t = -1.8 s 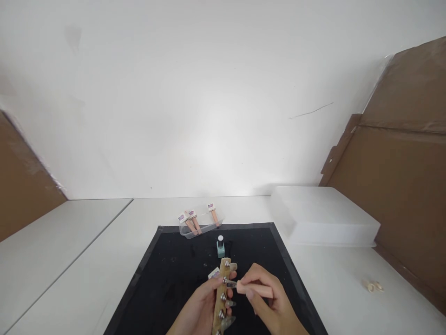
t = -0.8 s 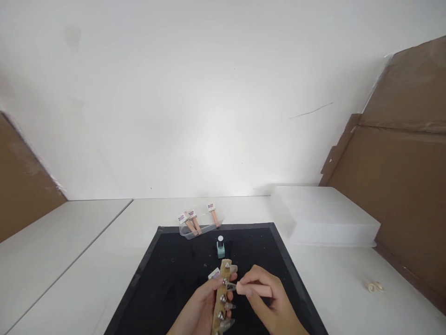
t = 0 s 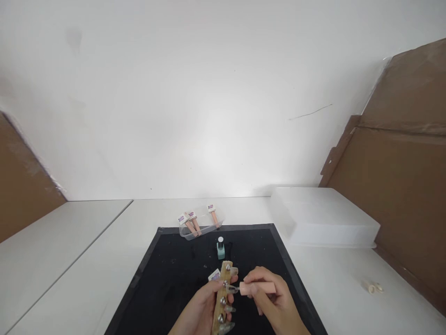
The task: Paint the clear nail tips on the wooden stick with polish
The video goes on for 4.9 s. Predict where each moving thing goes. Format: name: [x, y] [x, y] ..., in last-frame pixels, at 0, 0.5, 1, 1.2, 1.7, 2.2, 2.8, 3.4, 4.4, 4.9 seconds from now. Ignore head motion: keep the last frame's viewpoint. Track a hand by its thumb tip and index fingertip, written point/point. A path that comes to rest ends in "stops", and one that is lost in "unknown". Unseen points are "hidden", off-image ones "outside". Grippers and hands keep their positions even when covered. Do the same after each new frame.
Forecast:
pink nail polish brush cap: [256, 288] [256, 289] [259, 287] [260, 287] [252, 293] [257, 293] [249, 299] [261, 289] [260, 290] [247, 300]
right hand: [248, 282]/[244, 289] [247, 280]/[245, 291] [251, 282]/[253, 294] [251, 280]/[254, 295] [245, 289]/[241, 298] [250, 288]/[246, 299] [245, 300]/[236, 300] [254, 282]/[250, 294] [252, 279]/[250, 301] [240, 297]/[235, 303]

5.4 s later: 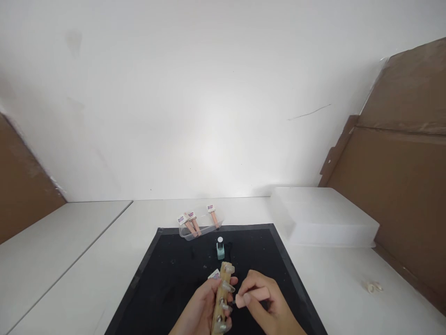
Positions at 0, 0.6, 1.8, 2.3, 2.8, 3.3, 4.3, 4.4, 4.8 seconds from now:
pink nail polish brush cap: [251, 297] [254, 298] [248, 304] [251, 302] [251, 302] [252, 301] [250, 305] [249, 308] [253, 307]
right hand: [243, 291]/[239, 305] [244, 292]/[245, 313] [242, 301]/[235, 307] [244, 300]/[238, 309] [243, 300]/[238, 312] [245, 297]/[241, 311] [244, 301]/[238, 311] [242, 306]/[235, 312] [247, 302]/[241, 315]

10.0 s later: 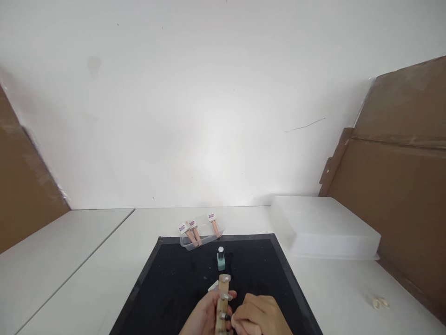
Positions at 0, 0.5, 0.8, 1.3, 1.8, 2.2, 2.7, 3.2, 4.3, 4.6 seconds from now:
pink nail polish brush cap: [247, 327] [250, 328] [253, 326] [247, 327] [249, 328] [254, 328] [238, 332] [240, 333] [252, 331] [254, 321]
right hand: [238, 315]/[236, 327] [243, 314]/[239, 326] [249, 316]/[243, 327] [234, 327]/[232, 329] [238, 321]/[236, 331] [246, 317]/[242, 330] [228, 333]/outside [234, 322]/[233, 334] [245, 317]/outside [244, 316]/[241, 327]

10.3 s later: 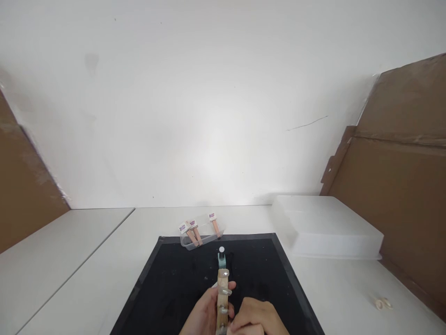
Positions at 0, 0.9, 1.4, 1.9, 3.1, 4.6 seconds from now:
pink nail polish brush cap: [248, 330] [255, 321] [242, 328] [247, 322] [247, 331] [252, 320]
right hand: outside [247, 318]/[245, 331] outside/[226, 332] [238, 322]/[233, 331] [235, 334]/outside [245, 320]/[242, 332]

